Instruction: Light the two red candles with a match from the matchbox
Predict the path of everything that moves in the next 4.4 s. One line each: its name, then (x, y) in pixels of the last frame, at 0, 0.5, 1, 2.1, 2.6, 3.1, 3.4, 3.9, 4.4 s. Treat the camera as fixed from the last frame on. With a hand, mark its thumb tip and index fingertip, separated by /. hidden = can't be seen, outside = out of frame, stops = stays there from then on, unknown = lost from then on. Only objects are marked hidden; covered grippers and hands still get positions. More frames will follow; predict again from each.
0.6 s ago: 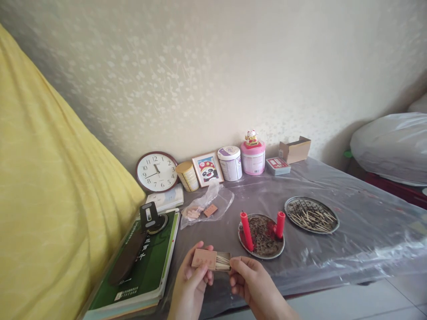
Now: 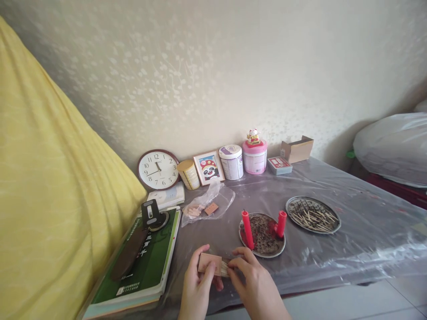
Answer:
small brown matchbox: (209, 264) (211, 266) (202, 261) (224, 264) (224, 265) (214, 257) (213, 257) (215, 257) (217, 261)
wooden matchstick: hidden (228, 264) (229, 256) (232, 248) (233, 246) (235, 246) (240, 248) (238, 248) (230, 264)
left hand: (214, 258)/(209, 247) (216, 260)/(212, 249) (204, 255)/(201, 245) (212, 264)/(225, 255) (211, 272)/(228, 258) (202, 262)/(215, 251) (201, 261)/(214, 250) (204, 263)/(216, 251) (210, 266)/(220, 253)
right hand: (235, 267)/(228, 272) (235, 263)/(229, 271) (237, 257)/(235, 265) (235, 249)/(235, 260) (237, 249)/(232, 258) (239, 247)/(240, 251) (238, 248)/(236, 242) (242, 248)/(239, 246) (236, 268)/(230, 267)

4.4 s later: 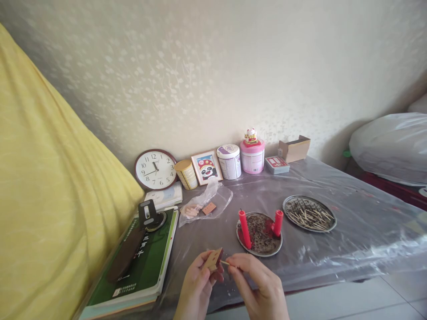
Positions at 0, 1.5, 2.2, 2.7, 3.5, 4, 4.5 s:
small brown matchbox: (213, 260) (172, 246) stops
wooden matchstick: (226, 263) (232, 248) (231, 253) stops
left hand: (207, 266)/(217, 253) (167, 248)/(173, 245) stops
right hand: (233, 268)/(226, 267) (241, 243)/(236, 248) (238, 251)/(233, 254) (237, 252)/(230, 252) stops

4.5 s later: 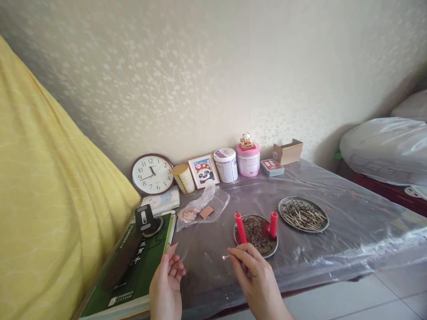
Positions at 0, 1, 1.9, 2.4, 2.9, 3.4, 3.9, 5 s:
wooden matchstick: (228, 256) (227, 250) (247, 212) (245, 214) (246, 213) (241, 214) (245, 213) (284, 213)
left hand: (167, 252)/(173, 248) (168, 251)/(173, 250) (169, 252)/(175, 256) stops
right hand: (235, 257)/(226, 253) (235, 250)/(231, 251) (258, 217)/(255, 217) (253, 218)/(250, 219) (256, 216)/(253, 217) (251, 217)/(247, 218) (253, 216)/(250, 216) (293, 214)/(289, 217)

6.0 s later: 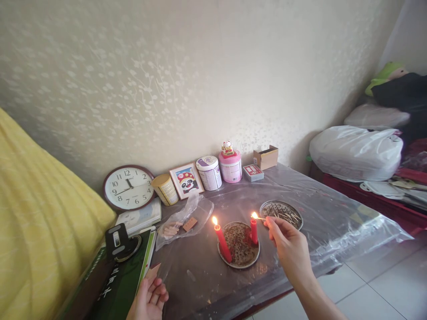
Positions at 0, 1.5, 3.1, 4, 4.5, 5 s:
small brown matchbox: (153, 273) (153, 275) hidden (198, 290) (207, 286) (203, 291)
wooden matchstick: (261, 219) (290, 212) hidden hidden hidden hidden
right hand: (268, 218)/(266, 226) (302, 213)/(296, 216) (298, 212)/(295, 212) (205, 281)/(198, 294) (203, 292)/(200, 280) (212, 306)/(199, 280)

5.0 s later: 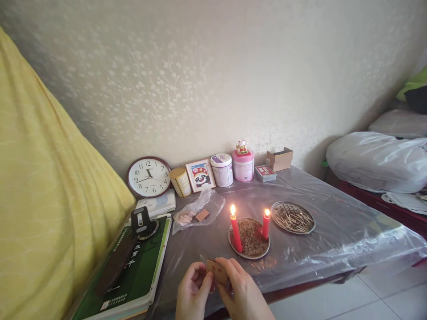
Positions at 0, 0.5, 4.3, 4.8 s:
small brown matchbox: (217, 272) (216, 274) (201, 273) (202, 270)
left hand: (212, 272)/(209, 272) (212, 269)/(209, 271) (196, 255)/(196, 266) (197, 255)/(196, 263)
right hand: (225, 287)/(213, 263) (227, 292)/(214, 268) (221, 275)/(218, 266) (211, 274)/(208, 277)

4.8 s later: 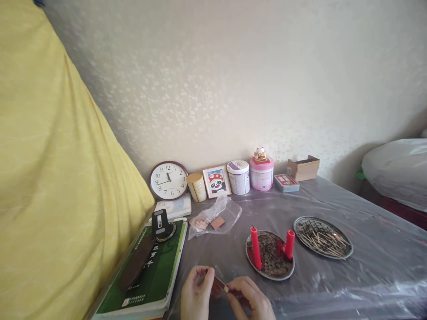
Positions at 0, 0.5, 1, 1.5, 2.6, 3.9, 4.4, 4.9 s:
small brown matchbox: (219, 284) (222, 276) (222, 286) stops
left hand: (214, 267)/(212, 276) (215, 270)/(210, 268) (218, 269)/(224, 273) (214, 266)/(218, 272) (226, 274)/(228, 290) stops
right hand: (228, 291)/(225, 294) (232, 286)/(233, 272) (229, 286)/(223, 284) (231, 281)/(228, 279) (242, 286)/(233, 290) (240, 292)/(233, 293) (240, 291)/(232, 291) (241, 293)/(234, 298)

